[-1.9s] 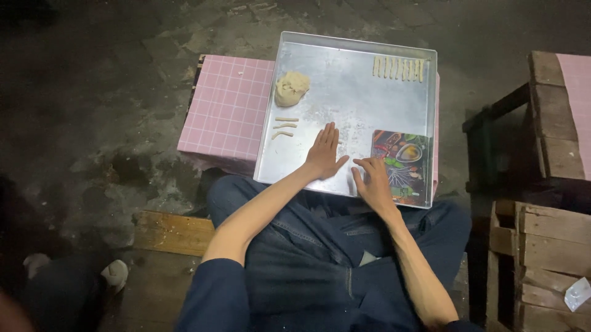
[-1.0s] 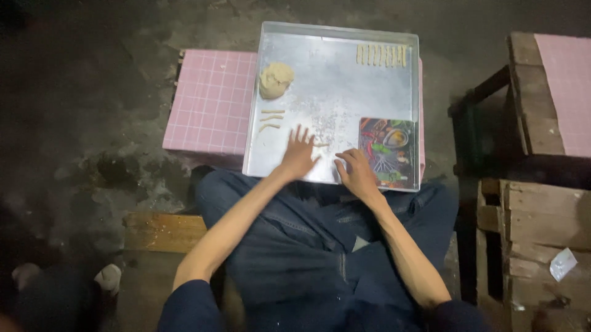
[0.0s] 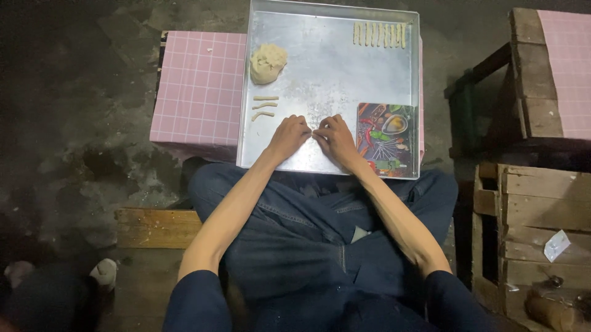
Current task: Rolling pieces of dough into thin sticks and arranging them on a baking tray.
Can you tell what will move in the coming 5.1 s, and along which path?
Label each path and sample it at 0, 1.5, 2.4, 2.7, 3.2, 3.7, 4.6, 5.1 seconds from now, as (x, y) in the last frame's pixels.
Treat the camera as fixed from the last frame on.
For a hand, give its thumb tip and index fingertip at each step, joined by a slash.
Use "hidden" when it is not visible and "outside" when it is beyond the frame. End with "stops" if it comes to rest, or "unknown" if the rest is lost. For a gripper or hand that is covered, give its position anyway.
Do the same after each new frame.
left hand: (309, 134)/(310, 133) (296, 111)/(294, 105) stops
right hand: (312, 135)/(313, 135) (295, 133)/(311, 119) (300, 149)/(310, 132) (296, 155)/(306, 137) (293, 112)/(304, 94) (291, 130)/(303, 111) (288, 136)/(300, 118) (291, 121)/(299, 98)

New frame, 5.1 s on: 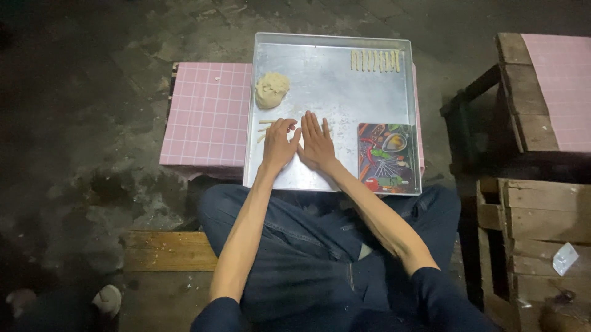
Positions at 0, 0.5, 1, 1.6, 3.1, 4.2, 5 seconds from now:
thin dough stick: (317, 145) (318, 150) (317, 142) (317, 132) (319, 139) (317, 142) (311, 123)
right hand: (296, 140)/(303, 118) (306, 172)/(314, 155) (306, 156)/(319, 140) (303, 138)/(316, 117) (308, 149)/(319, 130) (297, 162)/(307, 143) (286, 124)/(297, 106)

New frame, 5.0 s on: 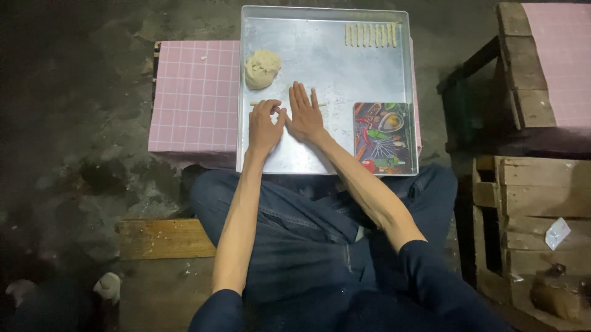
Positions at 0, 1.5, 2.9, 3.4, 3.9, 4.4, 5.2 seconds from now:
thin dough stick: (307, 106) (307, 108) (304, 111) (308, 125) (312, 131) (305, 115) (314, 133)
right hand: (282, 108)/(292, 89) (282, 110)/(290, 91) (289, 110)/(302, 92) (301, 142)/(311, 122) (308, 148)/(319, 131) (295, 117)/(308, 99) (306, 155)/(315, 136)

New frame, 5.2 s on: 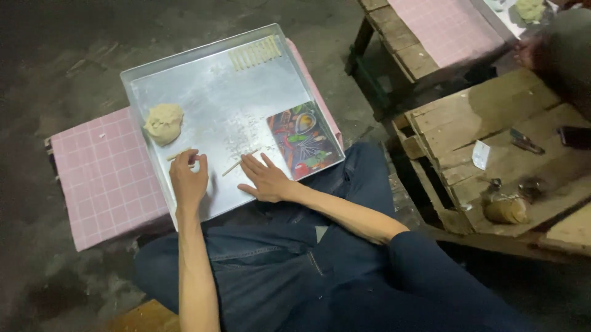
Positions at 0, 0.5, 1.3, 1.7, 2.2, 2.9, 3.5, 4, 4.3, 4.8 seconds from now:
thin dough stick: (240, 162) (222, 147) (235, 162) (231, 153) (237, 161) (227, 150) (238, 160) (242, 163) (247, 163) (252, 165)
left hand: (203, 157)/(199, 153) (206, 156)/(200, 152) (206, 156)/(201, 150) (204, 154)/(199, 150) (205, 154)/(201, 150) (196, 153)/(192, 149) (223, 170)/(217, 166) (223, 172)/(223, 170) (228, 166)/(227, 163) (237, 165)/(237, 160)
right hand: (240, 187)/(244, 164) (211, 151)/(219, 127) (228, 188)/(231, 166) (209, 175)/(215, 152) (222, 190)/(228, 167) (200, 167)/(205, 145) (258, 153)/(252, 139) (258, 155)/(258, 153) (261, 157)/(261, 153) (262, 162)/(263, 154)

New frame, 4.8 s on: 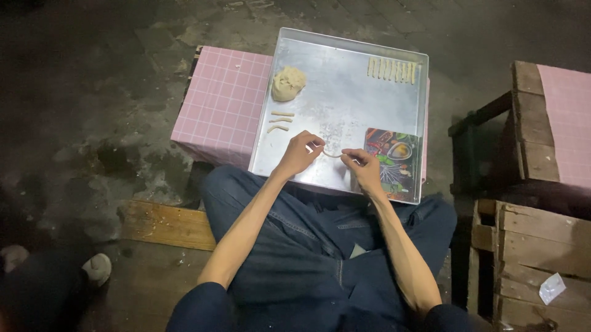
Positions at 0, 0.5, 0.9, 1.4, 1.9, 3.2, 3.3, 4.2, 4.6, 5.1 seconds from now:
left hand: (321, 149)/(323, 145) (326, 151)/(328, 140) (333, 155)/(331, 150) (333, 156)/(334, 149) (335, 155)/(333, 151) (337, 154)/(336, 144) (341, 160)/(336, 143) (336, 147)/(335, 144) stops
right hand: (341, 159)/(345, 153) (339, 158)/(344, 149) (339, 157)/(341, 154) (340, 154)/(342, 152) (339, 153)/(339, 151) (348, 146)/(345, 144) (349, 146)/(345, 144) (344, 152)/(345, 147) stops

